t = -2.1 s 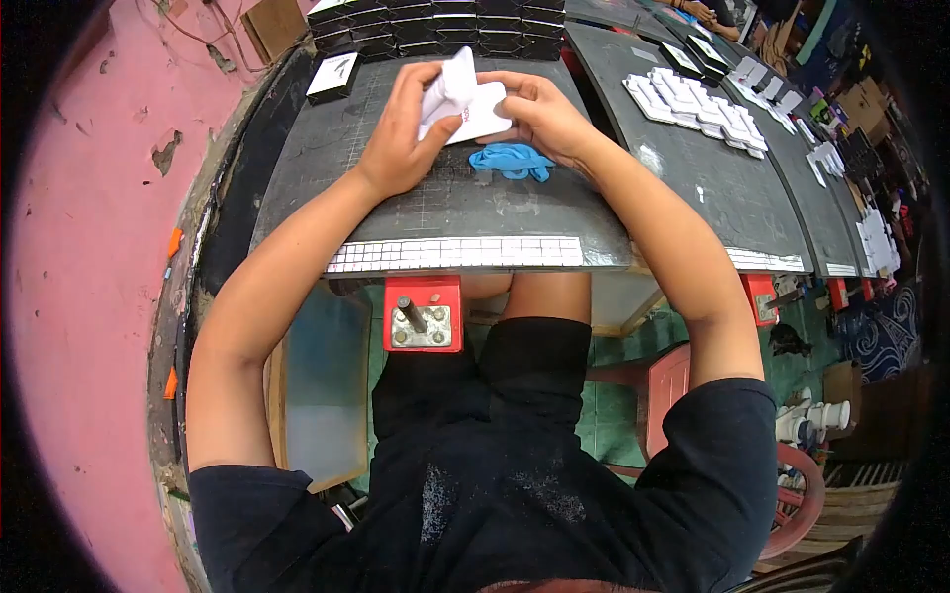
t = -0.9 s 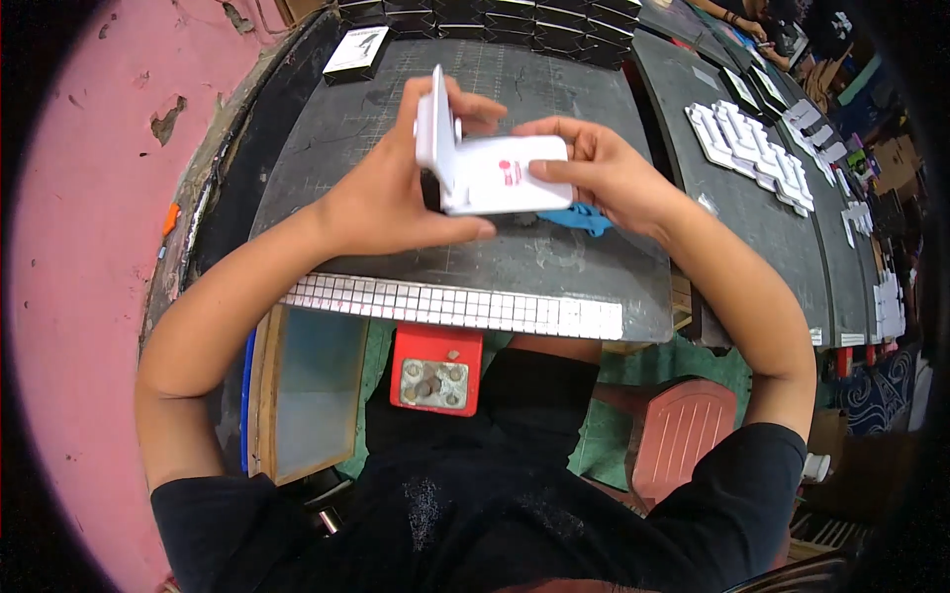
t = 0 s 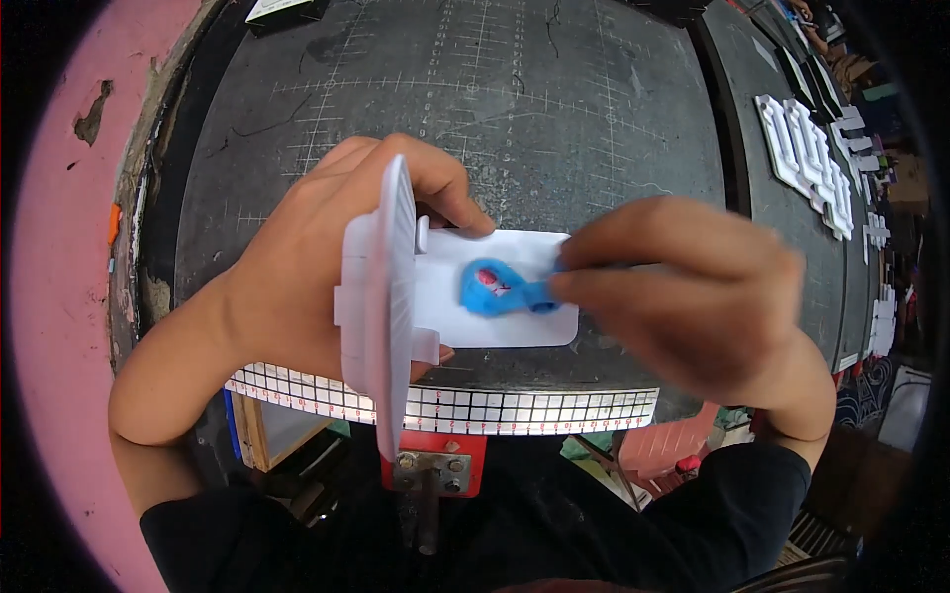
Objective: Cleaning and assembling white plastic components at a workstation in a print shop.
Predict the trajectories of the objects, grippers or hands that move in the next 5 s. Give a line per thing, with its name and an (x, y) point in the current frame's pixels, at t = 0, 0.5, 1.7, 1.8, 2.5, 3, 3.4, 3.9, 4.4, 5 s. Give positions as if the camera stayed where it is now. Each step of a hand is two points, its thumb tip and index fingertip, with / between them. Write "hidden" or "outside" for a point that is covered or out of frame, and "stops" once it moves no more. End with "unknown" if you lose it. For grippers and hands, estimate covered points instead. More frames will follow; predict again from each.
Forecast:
white folding phone stand: (427, 292) (428, 300) (422, 299) (412, 294) (408, 291) (416, 288) (436, 294) (439, 293) (437, 294) (413, 297)
blue cloth rag: (508, 292) (492, 294) (475, 308) (471, 313) (461, 316) (465, 327) (490, 300) (496, 308) (501, 311) (466, 308)
left hand: (421, 350)/(443, 226) (446, 354)/(439, 222) (438, 341)/(456, 201) (434, 343)/(459, 197) (490, 355)/(483, 180) (441, 341)/(448, 185) (454, 344)/(446, 181) (435, 341)/(445, 187) (460, 346)/(457, 177) (497, 354)/(509, 161)
right hand: (607, 302)/(574, 282) (561, 341)/(525, 292) (528, 290)/(505, 281) (523, 294)/(500, 287) (514, 290)/(494, 288) (533, 296)/(522, 303) (562, 275)/(542, 277) (556, 291)/(544, 299) (565, 302)/(558, 308) (535, 294)/(529, 293)

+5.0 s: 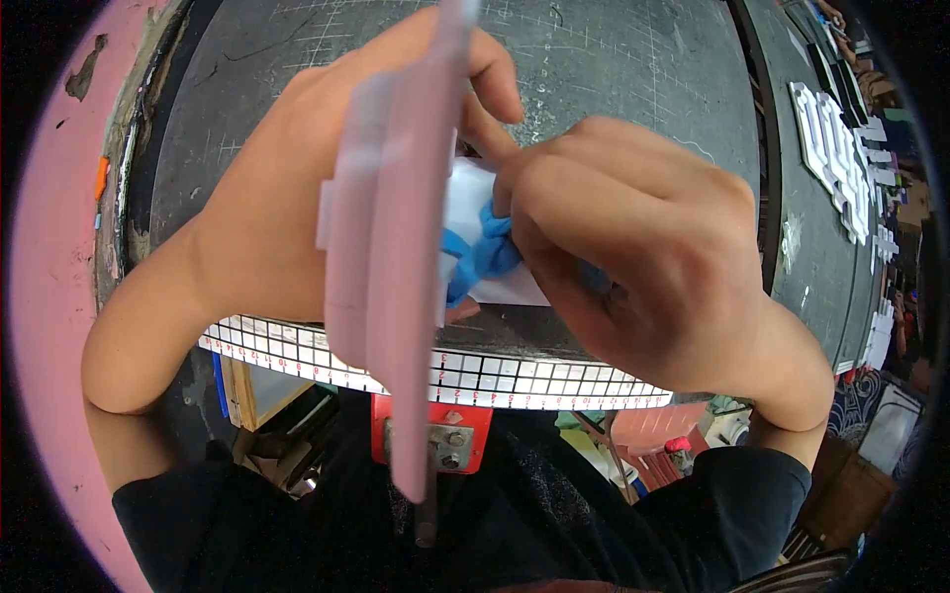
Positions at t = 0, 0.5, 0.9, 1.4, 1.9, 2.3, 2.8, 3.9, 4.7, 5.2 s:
white folding phone stand: (419, 237) (410, 236) (407, 238) (396, 233) (426, 226) (410, 216) (446, 205) (451, 232) (418, 235) (431, 209)
blue cloth rag: (487, 254) (482, 259) (482, 250) (479, 251) (480, 279) (482, 251) (585, 138) (562, 133) (478, 246) (528, 123)
left hand: (515, 314)/(553, 80) (460, 321)/(482, 101) (476, 317)/(486, 89) (457, 298)/(483, 85) (467, 303)/(475, 86) (454, 318)/(493, 87) (443, 284)/(477, 67) (443, 306)/(511, 81) (465, 316)/(537, 98) (434, 298)/(510, 82)
right hand: (560, 248)/(559, 244) (545, 255)/(550, 257) (552, 229)/(559, 226) (533, 237)/(542, 238) (541, 254)/(539, 258) (541, 235)/(552, 235) (590, 149)/(643, 114) (623, 141)/(625, 127) (542, 233)/(517, 212) (548, 109)/(560, 59)

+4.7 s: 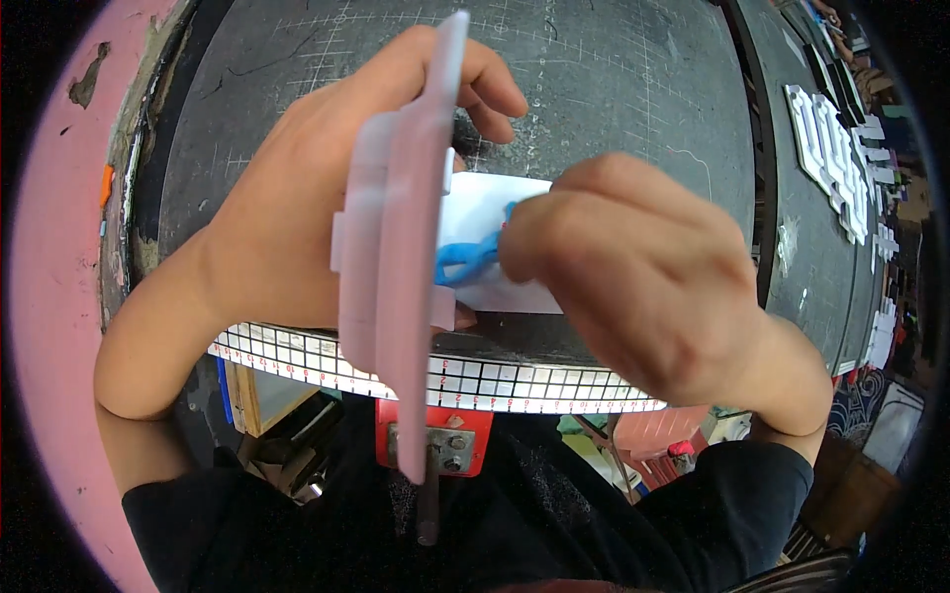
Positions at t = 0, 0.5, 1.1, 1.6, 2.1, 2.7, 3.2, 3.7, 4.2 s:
white folding phone stand: (422, 246) (434, 221) (440, 236) (427, 251) (423, 248) (503, 268) (544, 260) (575, 267) (573, 272)
blue cloth rag: (478, 256) (525, 137) (603, 52) stops
left hand: (467, 322)/(532, 115) (437, 305)/(507, 99) (444, 326)/(528, 105) (481, 339)/(543, 91) (460, 325)/(510, 84) (483, 331)/(522, 84) (465, 311)/(516, 87) (463, 295)/(508, 81) (460, 304)/(509, 81)
right hand: (539, 242)/(515, 224) (544, 123)/(554, 75) (646, 77)/(661, 31) (562, 268)/(552, 208) (572, 243)/(554, 214) (616, 310)/(579, 258) (601, 319)/(584, 276) (541, 277)/(553, 244) (528, 266)/(547, 233)

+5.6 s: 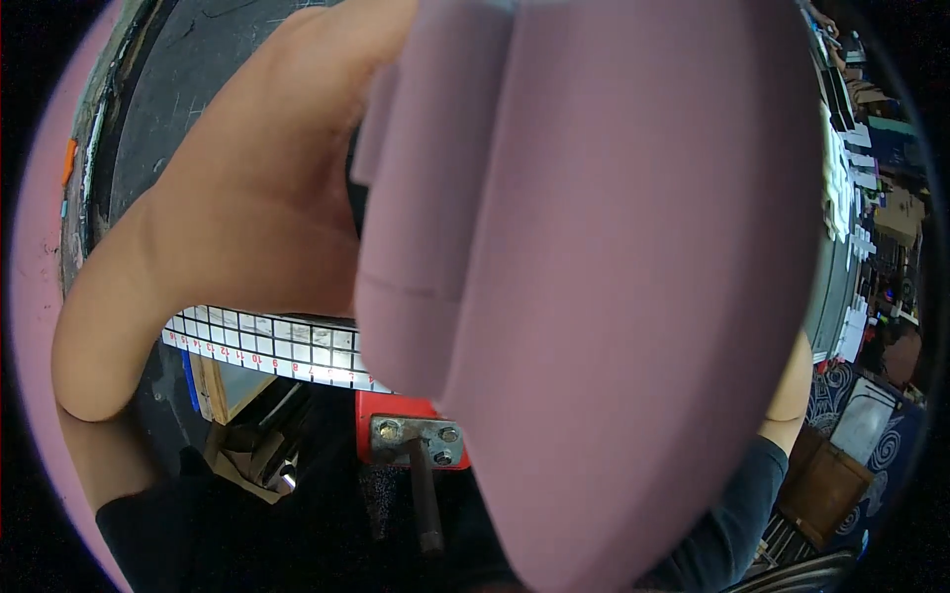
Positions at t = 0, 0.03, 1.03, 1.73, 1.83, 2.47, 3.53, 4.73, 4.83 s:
white folding phone stand: (586, 267) (586, 267) (566, 264) (562, 264) (563, 264) (514, 247) (482, 199) (408, 258) (411, 256)
left hand: (485, 74)/(505, 62) (486, 75)/(508, 62) (478, 106)/(504, 53) (470, 117)/(502, 59) (458, 144)/(494, 51) (487, 309)/(567, 71) (461, 293)/(549, 49) (458, 327)/(514, 66) (457, 326)/(518, 67)
right hand: (540, 205)/(550, 157) (543, 204)/(552, 158) (543, 187)/(564, 149) (543, 178)/(557, 140) (555, 188)/(568, 146) (595, 283)/(588, 230) (571, 297)/(589, 227) (548, 296)/(532, 197) (549, 294)/(536, 195)

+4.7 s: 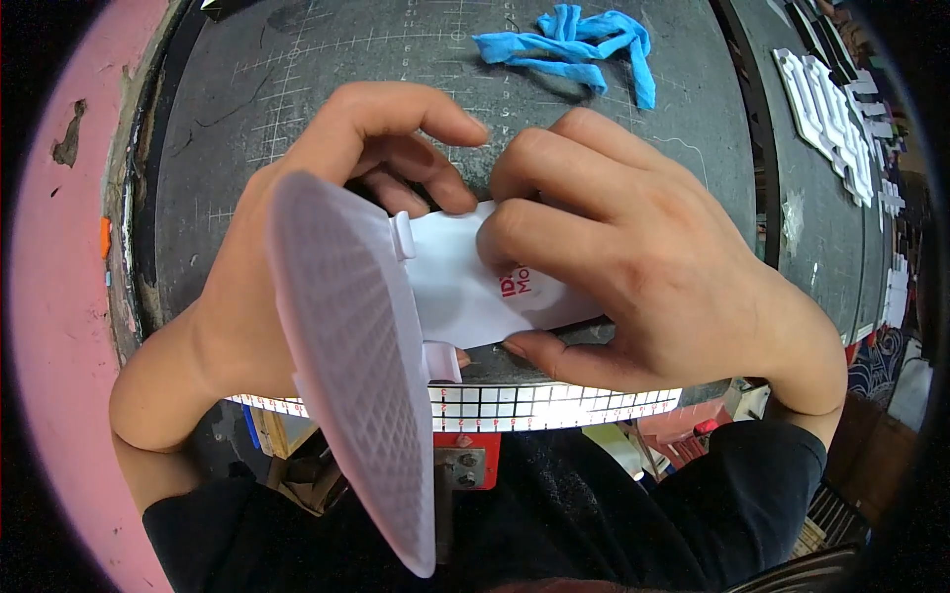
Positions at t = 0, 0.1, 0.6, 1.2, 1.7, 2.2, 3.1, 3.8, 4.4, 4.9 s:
left hand: (459, 372)/(459, 139) (459, 371)/(462, 140) (455, 374)/(477, 143) (448, 366)/(476, 137) (458, 376)/(467, 130) (460, 361)/(467, 128) (457, 347)/(464, 140) (449, 350)/(468, 139) (449, 359)/(468, 150) (450, 364)/(468, 151)
right hand: (543, 333)/(501, 256) (543, 332)/(504, 254) (539, 334)/(497, 250) (507, 263)/(503, 238) (499, 258)/(513, 240) (544, 258)/(511, 237) (538, 281)/(520, 247) (555, 266)/(526, 238) (550, 256)/(542, 226) (547, 270)/(526, 234)

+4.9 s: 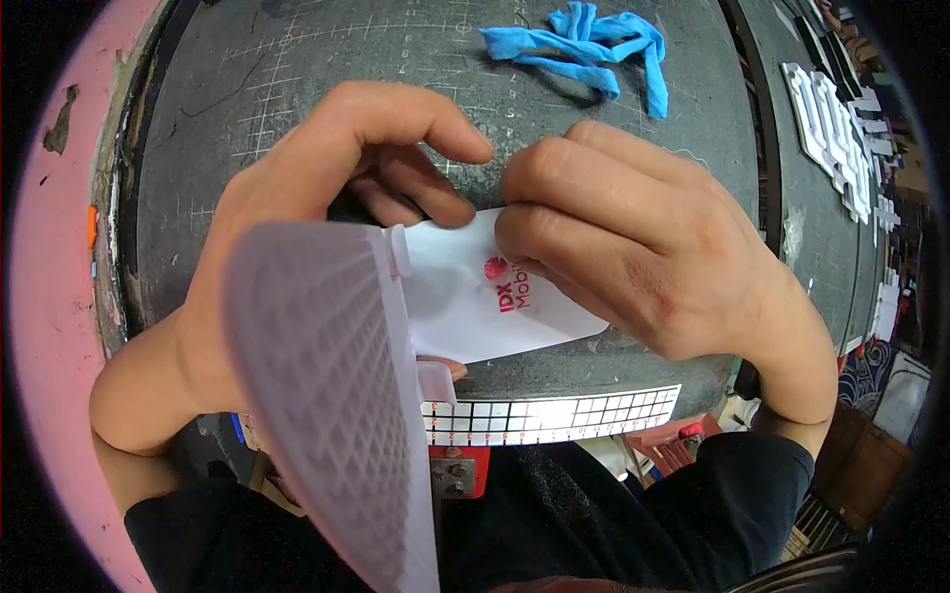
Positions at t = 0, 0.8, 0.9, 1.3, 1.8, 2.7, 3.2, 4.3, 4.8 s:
white folding phone stand: (383, 347) (389, 346) (394, 347) (418, 338) (423, 340) (431, 342) (432, 343) (434, 348) (430, 353)
left hand: (440, 377)/(469, 155) (448, 372)/(474, 155) (439, 372)/(468, 155) (448, 375)/(467, 136) (442, 362)/(459, 138) (441, 368)/(457, 154) (443, 361)/(457, 157) (535, 203)/(552, 161) (516, 203)/(532, 163)
right hand: (545, 282)/(526, 246) (556, 311)/(526, 265) (573, 315)/(533, 267) (589, 334)/(541, 281) (584, 337)/(541, 287) (575, 344)/(540, 294) (573, 338)/(540, 295) (576, 344)/(533, 296) (587, 359)/(533, 299)

